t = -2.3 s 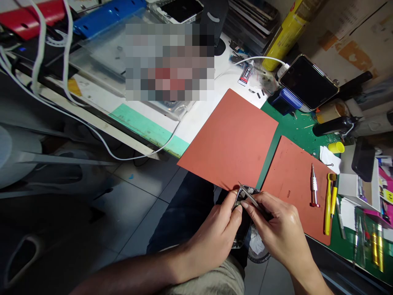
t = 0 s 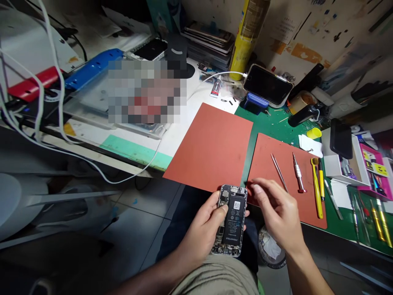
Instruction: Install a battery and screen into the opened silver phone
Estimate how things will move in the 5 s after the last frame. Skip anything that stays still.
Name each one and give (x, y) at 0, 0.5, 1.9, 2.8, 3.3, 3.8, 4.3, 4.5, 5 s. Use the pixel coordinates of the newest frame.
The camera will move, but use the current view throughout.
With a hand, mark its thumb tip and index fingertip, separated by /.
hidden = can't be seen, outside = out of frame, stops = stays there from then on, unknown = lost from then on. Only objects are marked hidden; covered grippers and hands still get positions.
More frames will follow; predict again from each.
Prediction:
opened silver phone with battery: (230, 220) (241, 212) (231, 206) (231, 204) (230, 204) (233, 206) (232, 205) (232, 204) (234, 208)
left hand: (231, 201)/(235, 192) (216, 197)/(226, 186) (220, 176)/(225, 165) (218, 176)/(226, 164) (220, 174)/(228, 164) (223, 177)/(232, 165) (222, 177)/(230, 165) (221, 177)/(229, 165) (232, 184)/(243, 181)
right hand: (256, 188)/(250, 184) (265, 201)/(260, 187) (238, 217)/(234, 229) (238, 217)/(230, 226) (253, 226)/(247, 218) (256, 233)/(245, 214) (251, 244)/(239, 222) (253, 246)/(239, 222) (233, 223)/(226, 221)

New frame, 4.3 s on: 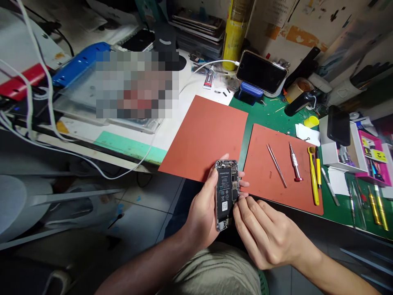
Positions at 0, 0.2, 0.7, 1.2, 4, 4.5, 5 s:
opened silver phone with battery: (227, 194) (226, 193) (228, 197) (232, 200) hidden hidden (223, 154)
white-framed phone screen assembly: (138, 41) (138, 41) (138, 41) (138, 41) (129, 15) (131, 20) outside
left hand: (215, 167)/(224, 157) (214, 168)/(223, 157) (226, 173)/(238, 172) (239, 183)/(239, 180) (144, 42)/(134, 34) (144, 34)/(135, 28) outside
right hand: (246, 230)/(233, 210) (247, 231)/(233, 210) (228, 211)/(222, 210) (227, 211)/(223, 207) unknown

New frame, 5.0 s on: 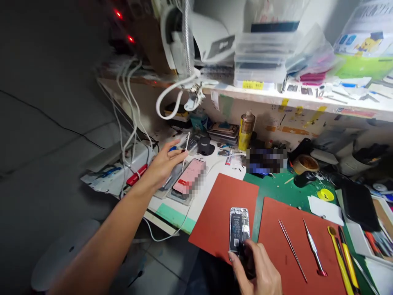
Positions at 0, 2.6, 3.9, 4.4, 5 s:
white-framed phone screen assembly: (185, 151) (241, 198) (245, 202) (250, 201) (251, 202)
left hand: (192, 154)/(183, 144) (235, 207)/(233, 206) (241, 206)/(246, 210) stops
right hand: (232, 257)/(241, 243) (254, 223)/(252, 226) (244, 211)/(251, 218) stops

